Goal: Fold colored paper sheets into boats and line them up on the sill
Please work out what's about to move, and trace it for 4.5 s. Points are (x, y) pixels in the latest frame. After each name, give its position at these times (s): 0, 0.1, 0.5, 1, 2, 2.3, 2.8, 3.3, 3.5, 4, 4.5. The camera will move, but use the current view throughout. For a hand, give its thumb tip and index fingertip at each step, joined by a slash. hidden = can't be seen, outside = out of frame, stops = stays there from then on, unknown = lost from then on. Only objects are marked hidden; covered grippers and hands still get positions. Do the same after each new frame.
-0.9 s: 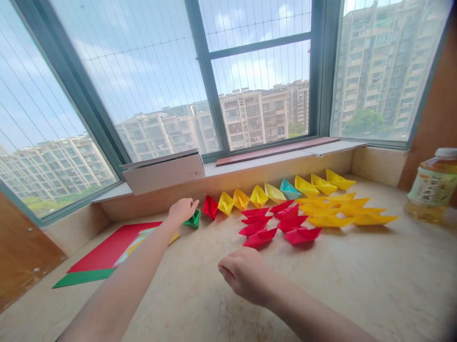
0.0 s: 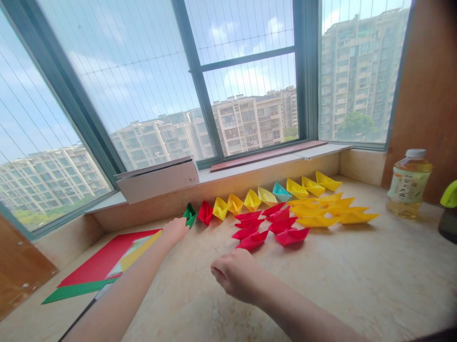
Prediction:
yellow paper sheet: (139, 253) (139, 253) (139, 253) (139, 253) (149, 247) (143, 250) (181, 242) (196, 250) (196, 245) (189, 252) (184, 263)
left hand: (189, 226)/(185, 224) (192, 224)/(188, 220) (206, 220)/(204, 220) (199, 233)/(199, 231) (163, 245)/(159, 240) (153, 240)/(147, 246) (178, 232)/(180, 226) (197, 248)/(203, 240) (206, 252)/(207, 241) (198, 245)/(201, 240) (201, 248)/(202, 245)
right hand: (217, 271)/(221, 280) (217, 271)/(221, 279) (218, 270)/(222, 278) (221, 260)/(225, 270) (229, 249)/(232, 258) (230, 249)/(233, 257) (226, 238)/(222, 229) (229, 234)/(227, 232) (233, 233)/(233, 231) (229, 241)/(228, 236) (231, 233)/(220, 242)

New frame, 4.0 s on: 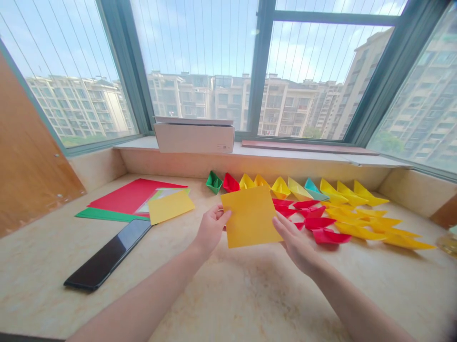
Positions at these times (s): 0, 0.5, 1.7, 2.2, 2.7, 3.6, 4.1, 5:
yellow paper sheet: (251, 217) (250, 226) (265, 254) (262, 255) (263, 254) (266, 254) (267, 259) (269, 266)
left hand: (235, 211)/(234, 208) (237, 215)/(236, 213) (255, 234)/(255, 241) (251, 231)/(253, 239) stops
right hand: (273, 218)/(265, 213) (279, 211)/(259, 216) (253, 238)/(259, 232) (263, 228)/(259, 230) (263, 229)/(261, 229) (264, 229)/(261, 233) (267, 226)/(263, 234) (271, 221)/(264, 225)

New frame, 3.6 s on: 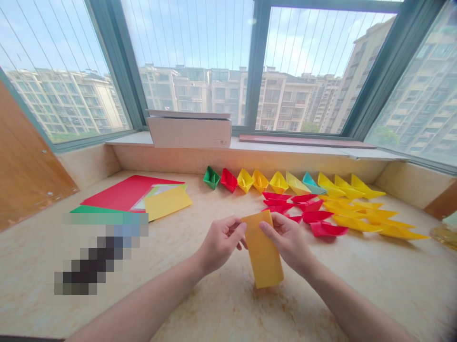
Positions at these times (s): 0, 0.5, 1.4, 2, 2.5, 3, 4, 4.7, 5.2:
yellow paper sheet: (263, 250) (263, 255) (264, 262) (255, 247) (261, 242) (255, 229) (251, 212) (249, 206) (248, 205)
left hand: (248, 226)/(250, 233) (248, 225)/(249, 234) (249, 227)/(250, 237) (242, 218)/(243, 225) (257, 239)/(257, 250) (248, 225)/(247, 240) (249, 223)/(251, 235) (246, 218)/(249, 230) (244, 217)/(248, 228)
right hand: (261, 224)/(258, 228) (264, 221)/(260, 229) (269, 216)/(261, 220) (261, 220)/(255, 226) (266, 215)/(260, 219) (262, 218)/(259, 226) stops

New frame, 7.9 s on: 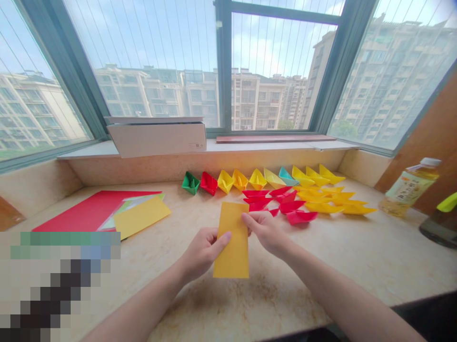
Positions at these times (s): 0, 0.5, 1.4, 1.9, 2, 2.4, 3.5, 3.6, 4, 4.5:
yellow paper sheet: (233, 240) (234, 236) (227, 211) (227, 210) (226, 214) (225, 213) (225, 227) (227, 227) (234, 218) (235, 212)
left hand: (236, 236)/(236, 252) (234, 232)/(235, 251) (226, 222)/(230, 246) (212, 216)/(227, 228) (212, 215)/(226, 220) (218, 217)/(221, 223) (227, 228)/(229, 241) (226, 226)/(227, 239) (220, 219)/(221, 229) (213, 211)/(214, 219)
right hand: (243, 214)/(245, 232) (238, 220)/(243, 237) (233, 229)/(233, 247) (238, 222)/(235, 243) (239, 221)/(236, 243) (244, 214)/(245, 201) (234, 229)/(219, 230) (234, 230)/(219, 234) (244, 213)/(237, 211) (249, 207)/(241, 203)

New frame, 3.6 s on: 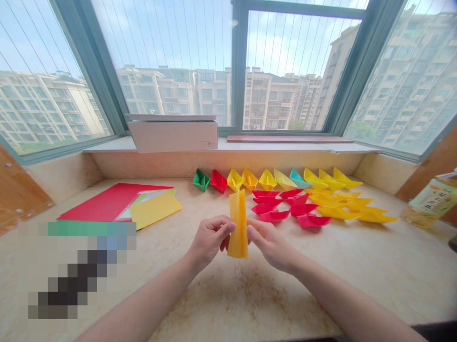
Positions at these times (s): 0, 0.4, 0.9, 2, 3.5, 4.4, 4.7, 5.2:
yellow paper sheet: (238, 224) (245, 216) (246, 210) (242, 253) (240, 229) (245, 230) (243, 240) (253, 254)
left hand: (238, 223)/(237, 236) (232, 216)/(231, 225) (224, 208)/(224, 216) (239, 227)/(244, 230) (230, 211)/(229, 213) (231, 214)/(232, 215) (235, 222)/(234, 224) (247, 235)/(250, 231)
right hand: (246, 228)/(229, 230) (255, 211)/(247, 209) (261, 206)/(252, 202) (250, 229)/(244, 224) (260, 211)/(249, 208) (256, 215)/(253, 205) (253, 220)/(250, 216) (252, 223)/(252, 230)

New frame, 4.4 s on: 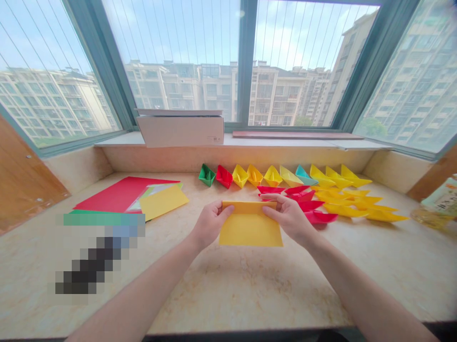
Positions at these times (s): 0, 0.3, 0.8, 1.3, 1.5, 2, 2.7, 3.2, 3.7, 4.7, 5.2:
yellow paper sheet: (250, 223) (248, 233) (258, 246) (261, 255) (265, 264) (260, 253) (249, 224) (256, 238) (250, 239) (238, 218) (241, 219)
left hand: (237, 208)/(237, 209) (240, 215)/(240, 218) (252, 228)/(256, 225) (252, 233)/(251, 242) (254, 236)/(255, 244) (249, 223)/(250, 233) (234, 204)/(239, 203) (236, 210)/(237, 207) (250, 227)/(252, 224) (241, 213)/(243, 213) (241, 210)/(243, 211)
right hand: (262, 209)/(259, 200) (259, 215)/(255, 211) (258, 217)/(257, 224) (252, 225)/(252, 233) (252, 224)/(252, 231) (253, 228)/(257, 235) (265, 204)/(261, 210) (264, 210)/(261, 210) (267, 201)/(257, 201) (248, 229)/(239, 212) (252, 222)/(242, 207)

